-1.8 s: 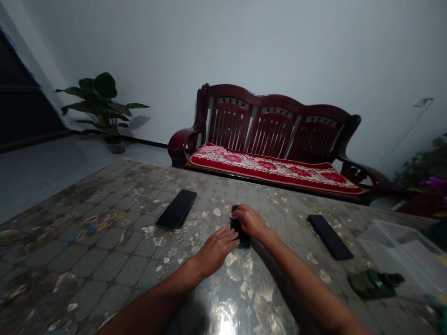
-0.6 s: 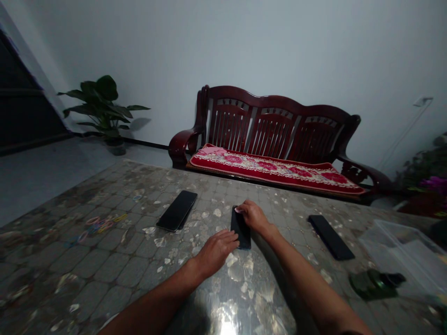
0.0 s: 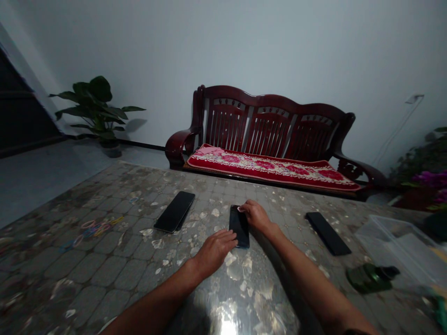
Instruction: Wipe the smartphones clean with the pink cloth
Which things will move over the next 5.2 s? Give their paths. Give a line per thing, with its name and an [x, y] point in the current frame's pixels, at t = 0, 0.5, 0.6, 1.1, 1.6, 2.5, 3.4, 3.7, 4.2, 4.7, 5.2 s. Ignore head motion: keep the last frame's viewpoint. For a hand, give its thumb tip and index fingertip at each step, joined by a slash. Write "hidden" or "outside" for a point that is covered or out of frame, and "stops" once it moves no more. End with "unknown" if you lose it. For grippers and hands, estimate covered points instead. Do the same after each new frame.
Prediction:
small pink cloth: [240, 208] [240, 212] [240, 217] [239, 223] [238, 222] [234, 216] [243, 226] [247, 227] [241, 244] [250, 242] [258, 225]
left hand: [229, 245]/[239, 244] [228, 245]/[239, 244] [227, 245]/[238, 244] [227, 245]/[239, 244] [227, 246]/[239, 245] [228, 245]/[238, 245] [228, 245]/[238, 244] [232, 241]/[239, 239] [225, 214]/[248, 211] [221, 223]/[235, 210] [232, 242]/[228, 221]
right hand: [246, 211]/[239, 211] [246, 215]/[239, 215] [247, 219]/[239, 219] [246, 225]/[237, 224] [245, 224]/[236, 224] [240, 218]/[233, 218] [250, 228]/[240, 228] [256, 230]/[245, 228] [249, 248]/[238, 250] [256, 246]/[245, 243] [263, 229]/[255, 226]

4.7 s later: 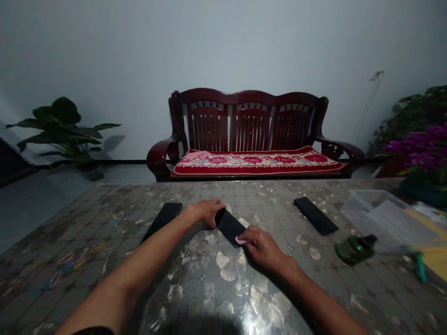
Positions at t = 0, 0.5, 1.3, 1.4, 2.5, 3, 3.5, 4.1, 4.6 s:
small pink cloth: [240, 240] [249, 221] [245, 232] [248, 224] [245, 224] [247, 223] [240, 221] [229, 221] [225, 222]
left hand: [212, 227]/[225, 211] [224, 244]/[218, 223] [216, 245]/[221, 238] [216, 244]/[221, 238] [218, 242]/[221, 240] stops
right hand: [247, 243]/[236, 243] [254, 224]/[246, 223] [249, 232]/[244, 235] [251, 228]/[246, 228] [248, 229]/[243, 228] [251, 225]/[246, 226] [243, 224]/[238, 224] [232, 223]/[227, 224] [228, 223]/[223, 226]

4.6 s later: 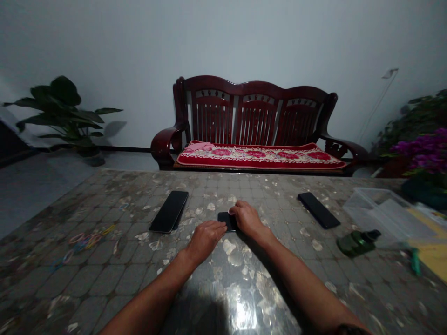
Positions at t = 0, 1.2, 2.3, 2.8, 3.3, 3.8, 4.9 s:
small pink cloth: [231, 212] [250, 212] [246, 223] [250, 225] [252, 212] [253, 221] [255, 213]
right hand: [234, 213]/[229, 215] [253, 213]/[247, 214] [250, 226]/[244, 226] [255, 228]/[248, 229] [257, 215]/[250, 216] [260, 223]/[252, 223] [259, 217]/[252, 216]

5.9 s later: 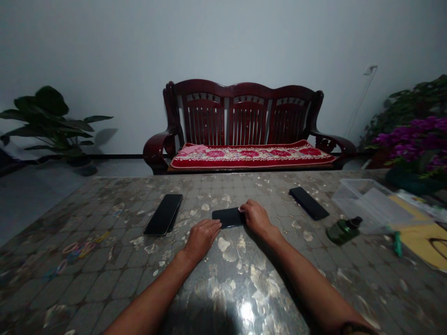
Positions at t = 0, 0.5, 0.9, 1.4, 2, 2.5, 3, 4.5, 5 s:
small pink cloth: [242, 209] [245, 208] [248, 207] [250, 206] [250, 205] [248, 205] [245, 204] [246, 220] [245, 225]
left hand: [218, 227]/[222, 226] [217, 230]/[223, 223] [214, 230]/[225, 216] [227, 235]/[227, 219] [234, 243]/[237, 226] [235, 242]/[237, 233] stops
right hand: [245, 212]/[239, 213] [249, 211]/[242, 208] [252, 210]/[244, 207] [253, 209]/[246, 205] [252, 208]/[246, 204] [250, 207]/[245, 207] [249, 206]/[244, 207] [252, 220]/[243, 221] [251, 226]/[242, 227]

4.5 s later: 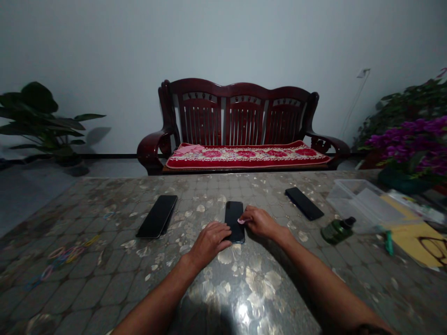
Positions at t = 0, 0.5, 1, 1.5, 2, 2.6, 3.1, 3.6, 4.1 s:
small pink cloth: [242, 221] [240, 226] [241, 235] [241, 241] [243, 238] [240, 233] [236, 226] [235, 221] [235, 211]
right hand: [247, 221]/[239, 222] [247, 227]/[238, 228] [247, 236]/[238, 238] [247, 241]/[238, 243] [250, 238]/[241, 242] [248, 233]/[239, 235] [243, 226]/[235, 228] [241, 221]/[234, 223] [239, 212]/[234, 212]

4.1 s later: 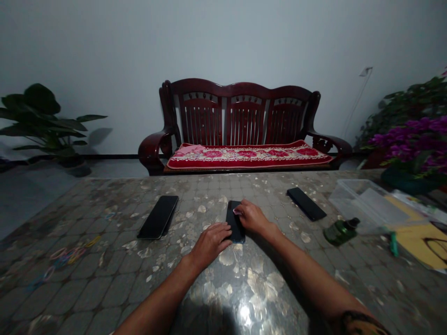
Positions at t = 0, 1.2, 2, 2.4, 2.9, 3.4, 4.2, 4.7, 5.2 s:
black smartphone: [235, 221] [235, 222] [235, 222] [236, 222] [231, 219] [228, 222] [224, 218] stops
small pink cloth: [236, 211] [234, 198] [232, 200] [233, 206] [238, 200] [241, 205] [235, 206] [233, 208] [227, 213]
left hand: [230, 240]/[233, 234] [230, 240]/[233, 235] [230, 240]/[233, 234] [230, 241]/[232, 235] [219, 234]/[227, 229] [228, 238]/[223, 216] [211, 230]/[216, 212] [210, 228]/[212, 207] [210, 228]/[211, 204]
right hand: [241, 212]/[236, 213] [237, 201]/[231, 200] [235, 202]/[229, 203] [235, 207]/[229, 208] [242, 203]/[236, 203] [245, 206]/[240, 205] [239, 208]/[233, 209] [237, 209]/[232, 209] [230, 213]/[226, 214]

